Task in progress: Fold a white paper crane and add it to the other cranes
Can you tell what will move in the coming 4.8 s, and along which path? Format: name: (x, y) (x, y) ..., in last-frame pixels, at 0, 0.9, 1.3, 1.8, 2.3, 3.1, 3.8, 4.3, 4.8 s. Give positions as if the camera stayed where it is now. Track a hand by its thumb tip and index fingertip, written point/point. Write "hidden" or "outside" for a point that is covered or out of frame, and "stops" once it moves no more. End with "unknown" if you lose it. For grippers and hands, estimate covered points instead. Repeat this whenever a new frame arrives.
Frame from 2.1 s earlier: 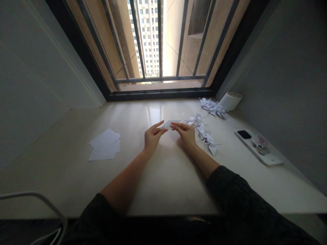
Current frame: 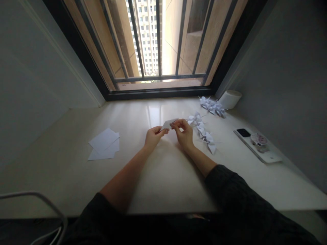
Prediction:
left hand: (169, 129)/(168, 129) (166, 127)/(161, 121) (166, 128)/(160, 117) (167, 129)/(166, 124) (167, 130)/(167, 124) (163, 126)/(165, 126) stops
right hand: (173, 125)/(174, 125) (166, 130)/(166, 126) stops

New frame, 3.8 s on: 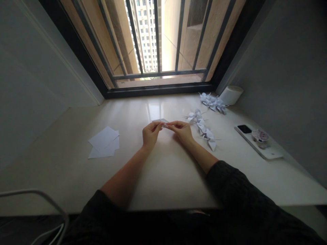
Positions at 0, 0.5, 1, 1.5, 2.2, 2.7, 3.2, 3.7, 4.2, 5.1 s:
left hand: (163, 124)/(164, 124) (164, 125)/(163, 123) (163, 124)/(162, 123) (162, 124)/(162, 123) (162, 123)/(161, 121) (161, 122)/(159, 122) (162, 124)/(160, 123) (160, 123)/(157, 123) (162, 124)/(157, 117) (165, 126)/(165, 122)

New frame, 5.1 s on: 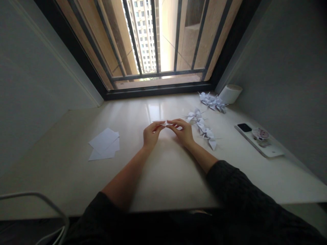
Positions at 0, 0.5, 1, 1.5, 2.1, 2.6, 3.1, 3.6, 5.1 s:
left hand: (165, 127)/(165, 122) (165, 126)/(164, 125) (164, 126)/(164, 124) (164, 126)/(164, 124) (164, 126)/(163, 123) (164, 126)/(162, 122) (163, 124)/(162, 123) (164, 124)/(163, 123) (162, 125)/(158, 126)

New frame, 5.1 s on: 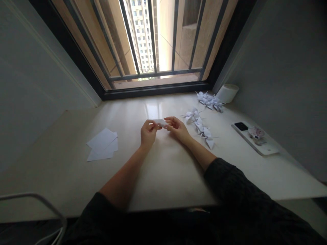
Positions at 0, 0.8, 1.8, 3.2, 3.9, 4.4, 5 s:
left hand: (160, 124)/(156, 125) (162, 125)/(160, 120) (163, 126)/(162, 123) (163, 125)/(162, 123) (163, 126)/(163, 124) (162, 125)/(160, 120) (161, 124)/(160, 120)

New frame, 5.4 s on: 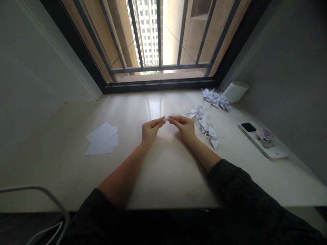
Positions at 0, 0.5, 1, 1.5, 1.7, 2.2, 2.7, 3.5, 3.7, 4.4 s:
left hand: (165, 122)/(164, 117) (164, 122)/(163, 117) (164, 121)/(163, 116) (164, 121)/(163, 116) (164, 122)/(163, 117) (165, 121)/(162, 114) (166, 122)/(166, 122) stops

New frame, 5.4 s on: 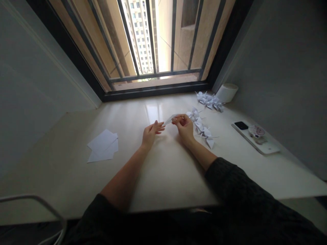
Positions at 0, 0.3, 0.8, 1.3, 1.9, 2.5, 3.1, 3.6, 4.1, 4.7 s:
partly folded white paper crane: (170, 119) (170, 119) (172, 120) (171, 119) (165, 121) (162, 123) stops
left hand: (158, 121)/(164, 124) (166, 127)/(167, 129) (167, 127)/(168, 129) (167, 127)/(167, 129) (164, 126)/(164, 125) (166, 128)/(166, 125) (166, 128)/(166, 126) (163, 128)/(164, 126) stops
right hand: (173, 119)/(176, 119) (170, 122)/(174, 119) (168, 122)/(166, 123) (167, 122)/(166, 122) (165, 125)/(164, 116) (167, 124)/(165, 122) (167, 124)/(166, 124) stops

